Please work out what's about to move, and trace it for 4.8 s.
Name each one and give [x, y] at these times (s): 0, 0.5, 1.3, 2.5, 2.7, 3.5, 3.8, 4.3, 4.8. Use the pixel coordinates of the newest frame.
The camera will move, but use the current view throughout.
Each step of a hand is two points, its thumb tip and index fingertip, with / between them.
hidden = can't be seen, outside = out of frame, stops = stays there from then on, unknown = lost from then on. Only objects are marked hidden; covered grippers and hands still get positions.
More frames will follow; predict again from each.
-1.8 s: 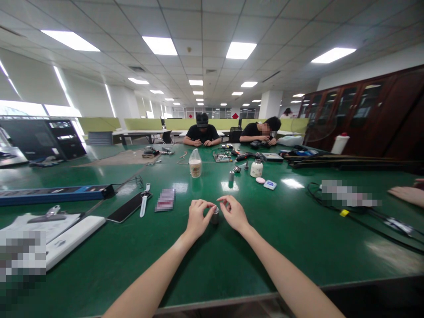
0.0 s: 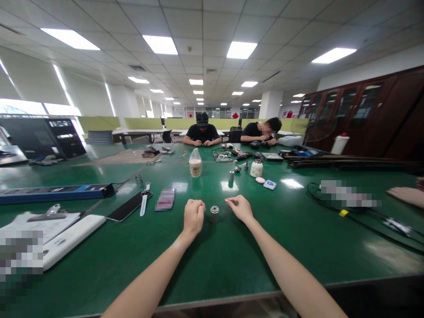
left hand: [201, 206]/[204, 213] [202, 206]/[204, 216] [212, 202]/[212, 202] [215, 206]/[216, 204] [215, 207]/[217, 204] [203, 202]/[207, 201] stops
right hand: [227, 201]/[226, 201] [215, 206]/[212, 205] [221, 201]/[216, 199] [221, 206]/[213, 204] [222, 207]/[214, 204] [215, 207]/[213, 208] [222, 199]/[221, 200] [226, 204]/[227, 203] [216, 204]/[214, 203]

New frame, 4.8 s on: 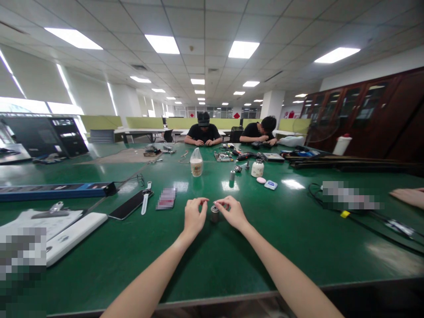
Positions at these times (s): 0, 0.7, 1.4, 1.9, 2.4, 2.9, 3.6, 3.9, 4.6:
left hand: [205, 202]/[209, 202] [216, 208]/[216, 206] [199, 205]/[198, 206] [204, 203]/[204, 203] [214, 205]/[215, 203] [214, 206]/[216, 204] [205, 202]/[209, 198] stops
right hand: [216, 203]/[215, 203] [225, 200]/[218, 199] [226, 200]/[219, 199] [226, 200]/[219, 199] [225, 200]/[219, 200] [223, 202]/[218, 201] [217, 203]/[216, 203] [226, 204]/[226, 203] [215, 206]/[213, 204]

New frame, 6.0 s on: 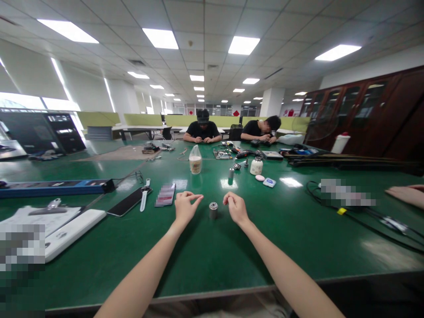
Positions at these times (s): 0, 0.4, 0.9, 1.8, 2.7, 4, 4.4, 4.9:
left hand: [202, 198]/[202, 197] [201, 202]/[200, 202] [212, 201]/[213, 201] [205, 198]/[209, 197] [205, 199]/[209, 199] [204, 202]/[207, 203] stops
right hand: [229, 198]/[224, 204] [229, 198]/[228, 206] [226, 199]/[226, 207] [214, 204]/[213, 205] [228, 201]/[227, 202] [212, 203]/[209, 203] stops

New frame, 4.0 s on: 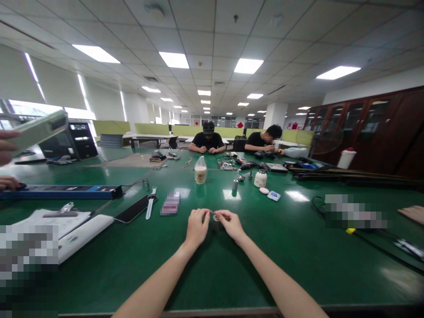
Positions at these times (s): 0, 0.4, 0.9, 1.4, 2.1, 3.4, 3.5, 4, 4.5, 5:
left hand: [208, 212]/[212, 214] [211, 213]/[213, 214] [211, 213]/[214, 214] [217, 215]/[218, 214] [207, 210]/[206, 209] stops
right hand: [216, 214]/[213, 213] [216, 213]/[214, 213] [218, 211]/[215, 211] [221, 209]/[217, 208] [232, 211]/[228, 212] [218, 215]/[216, 213] [216, 215]/[215, 215] [230, 212]/[229, 212] [225, 210]/[225, 211] [216, 215]/[214, 213]

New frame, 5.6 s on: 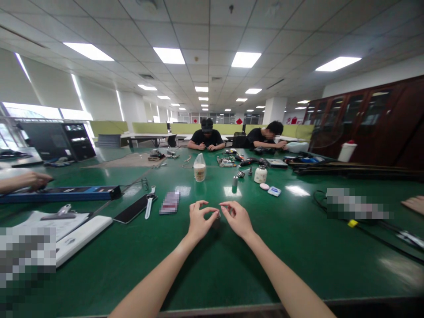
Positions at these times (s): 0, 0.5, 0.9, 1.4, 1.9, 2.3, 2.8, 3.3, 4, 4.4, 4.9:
left hand: [217, 212]/[217, 210] [203, 212]/[202, 211] [203, 212]/[202, 212] [209, 208]/[209, 208] [202, 213]/[204, 213] [211, 210]/[213, 208] [216, 214]/[218, 214] [218, 212]/[218, 212] [207, 212]/[211, 212] [206, 218]/[209, 218] [206, 218]/[209, 218]
right hand: [224, 208]/[220, 205] [226, 207]/[222, 205] [226, 207]/[222, 205] [226, 208]/[222, 206] [225, 209]/[221, 208] [225, 209]/[220, 208] [224, 210]/[220, 209] [224, 210]/[220, 209] [216, 213]/[215, 213] [217, 209]/[216, 212] [230, 210]/[231, 212]

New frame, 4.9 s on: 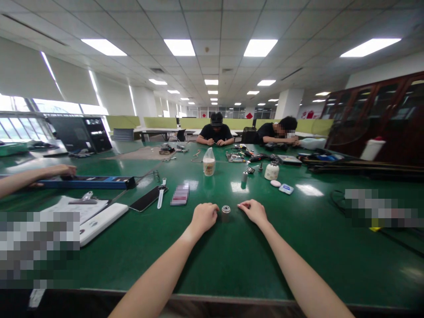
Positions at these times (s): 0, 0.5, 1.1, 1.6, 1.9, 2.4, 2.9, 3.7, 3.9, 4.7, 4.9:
left hand: [215, 212]/[219, 212] [215, 212]/[218, 213] [220, 206]/[222, 206] [228, 209]/[228, 206] [220, 201]/[221, 200] [211, 205]/[210, 205] [228, 207]/[230, 206] [226, 208]/[228, 206] [221, 203]/[224, 203] [218, 208]/[218, 211] [218, 212]/[218, 212]
right hand: [239, 205]/[240, 207] [237, 203]/[238, 204] [226, 206]/[224, 207] [233, 202]/[229, 206] [232, 203]/[229, 207] [231, 204]/[228, 208] [230, 204]/[228, 208] [229, 207]/[227, 205] [227, 209]/[226, 205] [238, 200]/[238, 200] [241, 206]/[240, 207]

